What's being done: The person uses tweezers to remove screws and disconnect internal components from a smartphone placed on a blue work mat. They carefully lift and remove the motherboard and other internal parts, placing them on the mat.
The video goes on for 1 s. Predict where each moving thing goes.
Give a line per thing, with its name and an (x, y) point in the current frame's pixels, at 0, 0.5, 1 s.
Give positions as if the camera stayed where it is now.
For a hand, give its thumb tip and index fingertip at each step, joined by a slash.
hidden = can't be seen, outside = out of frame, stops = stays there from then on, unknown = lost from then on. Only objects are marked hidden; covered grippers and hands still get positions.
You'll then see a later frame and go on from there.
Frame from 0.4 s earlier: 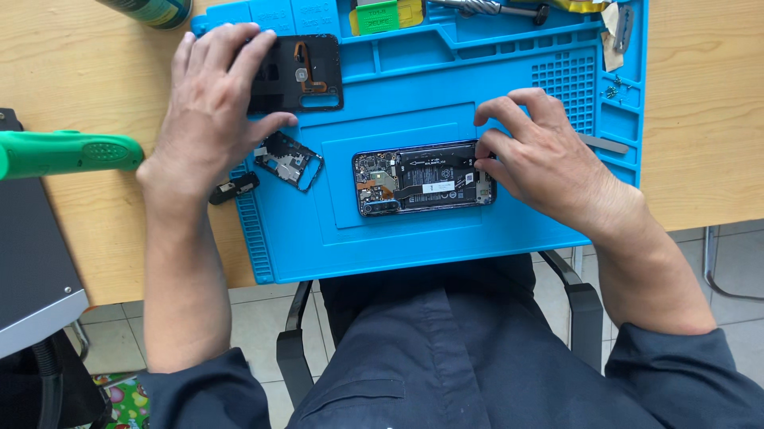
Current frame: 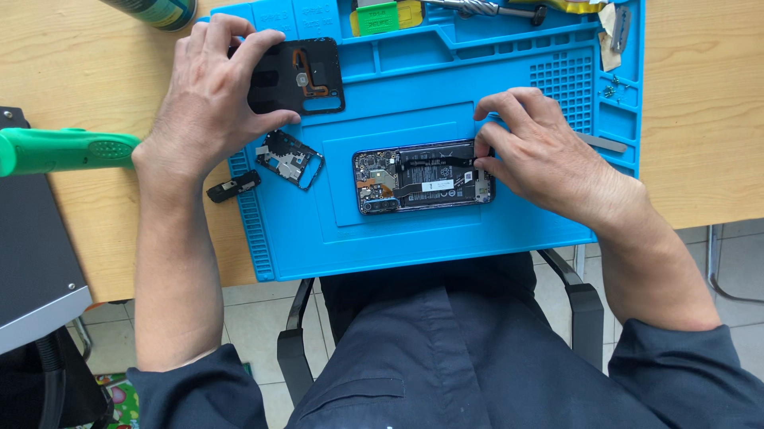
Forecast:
black flex ribbon cable: (437, 161) (443, 105) (433, 92)
left hand: (294, 125)/(277, 37) (320, 145)/(289, 89) (286, 176)/(266, 152)
right hand: (482, 170)/(486, 152) (491, 140)/(492, 130) (470, 192)/(469, 171)

